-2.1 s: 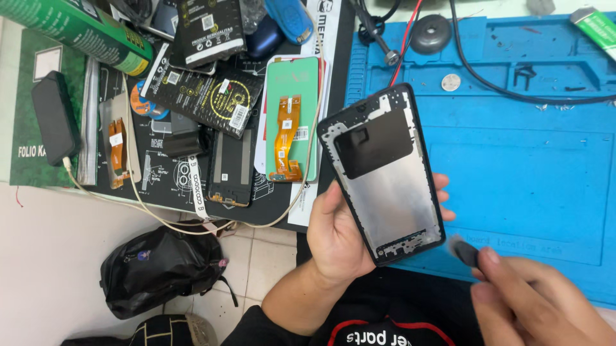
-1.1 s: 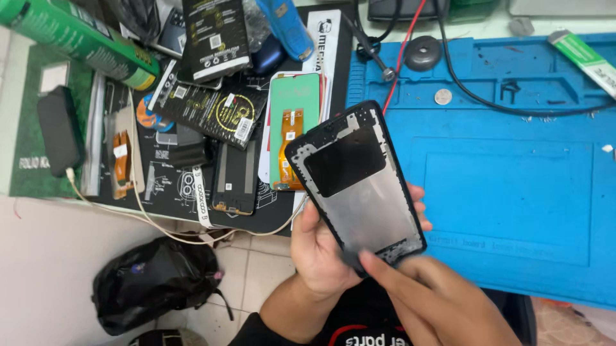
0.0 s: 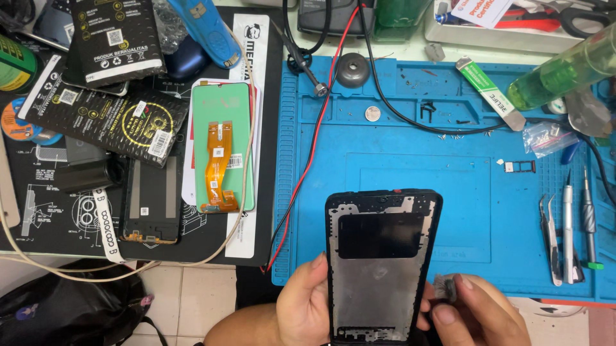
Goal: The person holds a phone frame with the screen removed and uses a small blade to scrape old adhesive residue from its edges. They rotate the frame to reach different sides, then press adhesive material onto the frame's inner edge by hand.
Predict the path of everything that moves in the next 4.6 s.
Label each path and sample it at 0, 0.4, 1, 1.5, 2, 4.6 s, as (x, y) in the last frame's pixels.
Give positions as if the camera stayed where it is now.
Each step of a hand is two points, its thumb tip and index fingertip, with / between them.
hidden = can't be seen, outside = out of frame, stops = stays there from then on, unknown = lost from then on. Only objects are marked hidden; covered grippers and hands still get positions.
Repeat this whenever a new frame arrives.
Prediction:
black phone frame: (380, 267) (381, 267) (382, 262) (384, 257) (367, 223) (351, 213)
small black brush: (447, 289) (446, 287) (445, 283) (447, 272) (416, 230) hidden
left hand: (325, 248)/(411, 252) (326, 247)/(411, 253) (328, 244)/(412, 253) (330, 241)/(413, 255) (320, 232)/(384, 220) (296, 195)/(374, 197)
right hand: (447, 306)/(457, 275) (444, 300)/(448, 275) (444, 302)/(459, 269) (446, 300)/(460, 265) (425, 283)/(433, 233) unknown

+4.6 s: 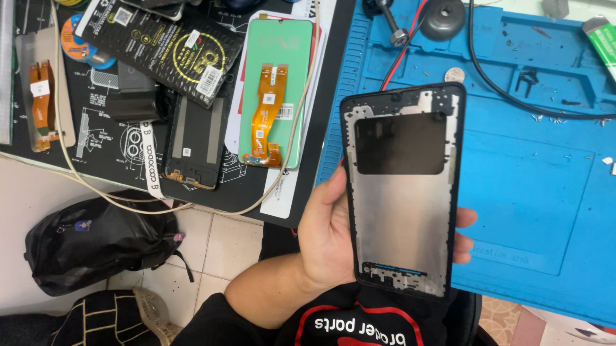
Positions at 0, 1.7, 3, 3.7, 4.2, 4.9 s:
black phone frame: (402, 190) (390, 250) (400, 251) stops
silver craft knife: hidden hidden (450, 191) (541, 258) (539, 259) (535, 274)
left hand: (343, 160)/(434, 177) (377, 266)/(399, 257) (400, 278)/(407, 259) (388, 269)/(399, 259) (390, 272)/(401, 259) (386, 274)/(406, 262)

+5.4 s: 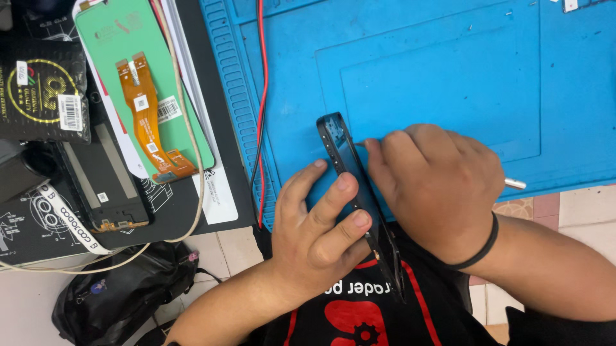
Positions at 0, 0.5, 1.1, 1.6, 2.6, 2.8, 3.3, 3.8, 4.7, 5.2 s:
black phone frame: (363, 202) (361, 199) (359, 199) (359, 199) (356, 197) (356, 197) (353, 195) stops
silver craft knife: (512, 184) (508, 182) (514, 198) (535, 201) (537, 237) (548, 244) (555, 271) (554, 243) (563, 258) (562, 272)
left hand: (366, 225)/(364, 214) (367, 224)/(363, 214) (371, 222)/(365, 212) (371, 221)/(367, 211) (368, 214)/(367, 212) (378, 217)/(368, 214) stops
right hand: (364, 136)/(395, 158) (369, 144)/(401, 164) (375, 160)/(402, 176) (381, 173)/(414, 190) (390, 200)/(422, 218) (393, 211)/(426, 225) (406, 233)/(434, 250) (406, 219)/(417, 213) (408, 228)/(417, 223) (414, 240)/(432, 248)

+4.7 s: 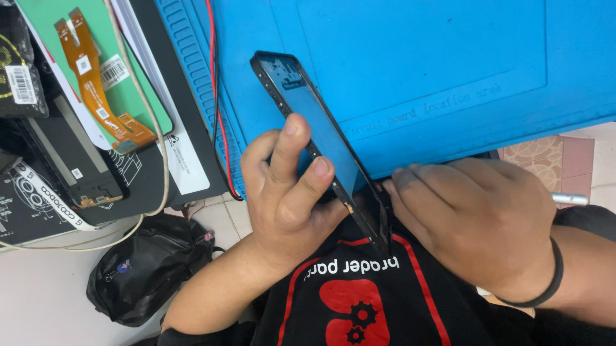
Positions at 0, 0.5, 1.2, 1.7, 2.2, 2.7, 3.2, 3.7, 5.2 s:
black phone frame: (325, 150) (323, 149) (324, 147) (321, 147) (320, 147) (321, 151) (320, 150) (327, 153) (340, 161)
silver craft knife: (566, 198) (567, 216) (566, 190) (577, 201) (582, 194) (577, 182) (568, 167) (545, 68) (491, 35)
left hand: (368, 176)/(327, 162) (365, 178)/(324, 161) (373, 177)/(327, 160) (371, 175)/(328, 161) (360, 181)/(326, 161) (364, 177)/(324, 160) (361, 173)/(327, 159) (365, 173)/(328, 160) (352, 180)/(332, 164)
right hand: (390, 181)/(400, 174) (400, 195)/(420, 202) (401, 193)/(412, 185) (404, 200)/(420, 200) (408, 205)/(428, 204) (437, 211)/(407, 190) (446, 233)/(412, 210) (367, 87)/(387, 77) (323, 69)/(348, 65)

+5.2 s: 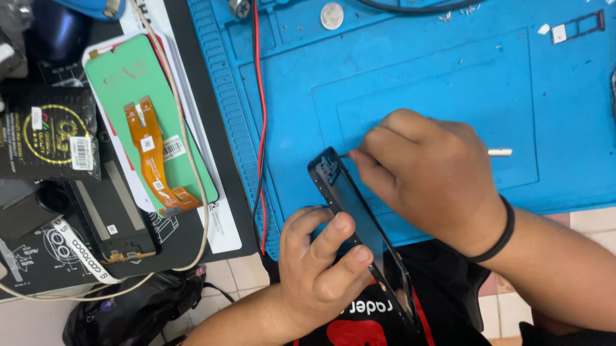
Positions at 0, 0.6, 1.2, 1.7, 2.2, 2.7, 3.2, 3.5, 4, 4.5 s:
silver craft knife: (498, 152) (497, 152) (489, 159) (505, 176) (509, 199) (531, 184) (503, 165) (522, 197) (548, 177) (538, 154)
left hand: (369, 246)/(366, 250) (359, 249)/(355, 251) (351, 247)/(361, 250) (350, 246)/(362, 249) (350, 245)/(362, 249) (350, 243)/(364, 249) (355, 245)/(363, 250) (371, 246)/(366, 250) (358, 244)/(363, 248) (354, 243)/(363, 248)
right hand: (352, 155)/(375, 156) (349, 156)/(374, 156) (348, 154)/(371, 154) (354, 162)/(371, 168) (366, 184)/(387, 191) (373, 178)/(400, 180) (359, 168)/(384, 171) (375, 190)/(397, 199) (403, 211)/(386, 183) (405, 217)/(368, 185)

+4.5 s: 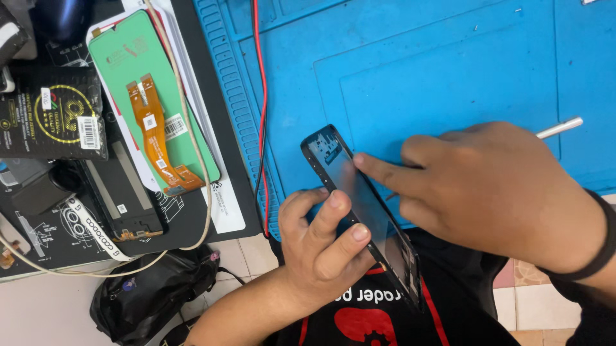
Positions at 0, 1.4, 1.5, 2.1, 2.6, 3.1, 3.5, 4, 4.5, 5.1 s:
silver craft knife: (556, 129) (513, 104) (512, 105) (522, 109) (519, 124) (516, 140) (525, 166) (512, 143) (518, 139) (541, 155)
left hand: (358, 225)/(363, 226) (365, 232)/(361, 231) (367, 230)/(362, 231) (373, 228)/(364, 228) (358, 227)/(363, 227) (359, 225)/(364, 226) (363, 226)/(363, 227) (368, 225)/(363, 226) (377, 227)/(369, 227) (361, 226)/(362, 227)
right hand: (411, 198)/(373, 165) (364, 134)/(388, 129) (366, 140)/(388, 132) (365, 149)/(391, 142) (366, 147)/(393, 144) (356, 141)/(384, 143) (365, 148)/(387, 156) (363, 135)/(389, 140) (361, 144)/(387, 145) (383, 170)/(404, 170)

